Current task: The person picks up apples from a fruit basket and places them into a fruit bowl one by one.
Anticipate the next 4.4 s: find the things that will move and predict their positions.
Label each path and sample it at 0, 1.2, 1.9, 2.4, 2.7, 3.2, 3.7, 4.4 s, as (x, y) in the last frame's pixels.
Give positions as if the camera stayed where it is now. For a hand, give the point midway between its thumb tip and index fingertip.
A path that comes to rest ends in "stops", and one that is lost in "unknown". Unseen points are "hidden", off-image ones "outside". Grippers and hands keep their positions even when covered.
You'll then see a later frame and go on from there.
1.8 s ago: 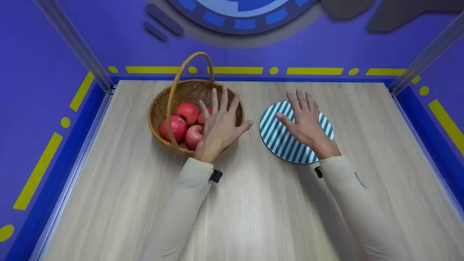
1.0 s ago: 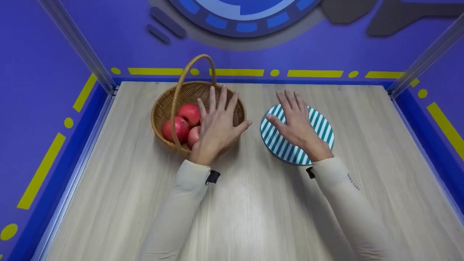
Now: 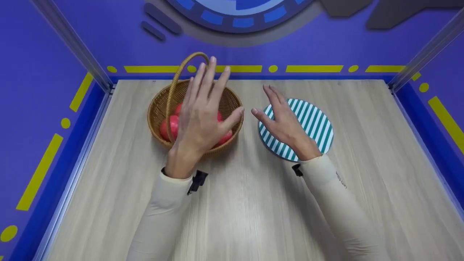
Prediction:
wicker basket with handle: (195, 117) (195, 117) (195, 117) (196, 116) (196, 117) (204, 116) (212, 114) (216, 112)
left hand: (238, 92) (152, 100) (160, 122) (159, 124) (160, 124) (169, 123) (178, 122) (182, 121)
right hand: (261, 101) (244, 110) (237, 118) (238, 118) (239, 118) (247, 117) (256, 114) (260, 110)

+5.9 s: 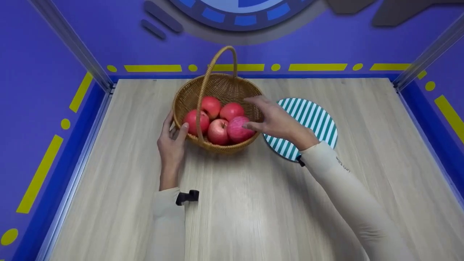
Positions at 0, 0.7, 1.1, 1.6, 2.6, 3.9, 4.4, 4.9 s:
pinkish-red apple: (241, 128) (240, 129) (239, 129) (240, 126) (254, 107) (286, 91) (294, 90) (297, 91)
right hand: (246, 116) (238, 129) (236, 130) (236, 126) (258, 108) (292, 92) (301, 93) (305, 95)

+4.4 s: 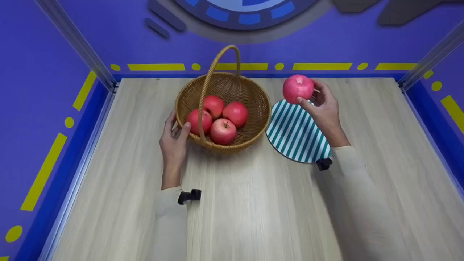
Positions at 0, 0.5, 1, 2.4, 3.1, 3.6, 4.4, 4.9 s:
pinkish-red apple: (298, 89) (301, 91) (303, 94) (303, 102) stops
right hand: (305, 93) (309, 94) (309, 97) (311, 106) (315, 106) (309, 98) (269, 102) (249, 104)

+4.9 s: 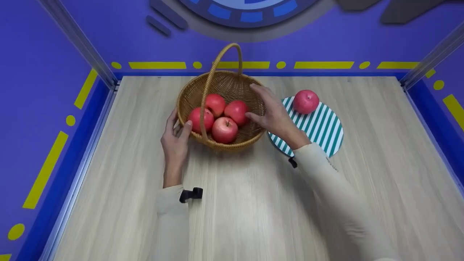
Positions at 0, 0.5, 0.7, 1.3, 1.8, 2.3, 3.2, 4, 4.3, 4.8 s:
red apple: (236, 112) (236, 112) (236, 112) (238, 113) (242, 115) (243, 114) (244, 111) (243, 101) (246, 100) (258, 94)
right hand: (251, 103) (244, 106) (241, 110) (241, 118) (244, 118) (241, 117) (245, 114) (245, 103) (249, 102) (261, 96)

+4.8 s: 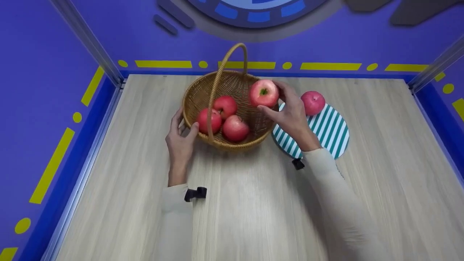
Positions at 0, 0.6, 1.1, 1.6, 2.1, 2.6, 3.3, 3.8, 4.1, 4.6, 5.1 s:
red apple: (264, 94) (288, 91) (300, 96) (303, 99) (303, 101) (298, 105) (293, 110) (290, 113) stops
right hand: (267, 96) (292, 95) (305, 99) (309, 102) (307, 104) (303, 108) (296, 112) stops

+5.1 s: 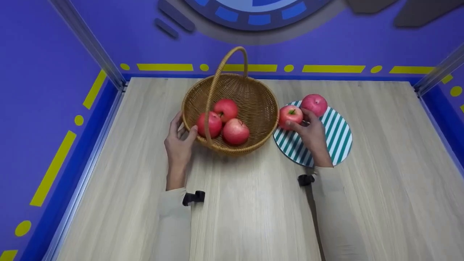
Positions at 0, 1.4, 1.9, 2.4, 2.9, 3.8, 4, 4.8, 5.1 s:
right hand: (296, 118) (304, 114) (300, 113) (288, 110) (271, 109) (248, 118) (242, 119) (242, 129) (241, 132)

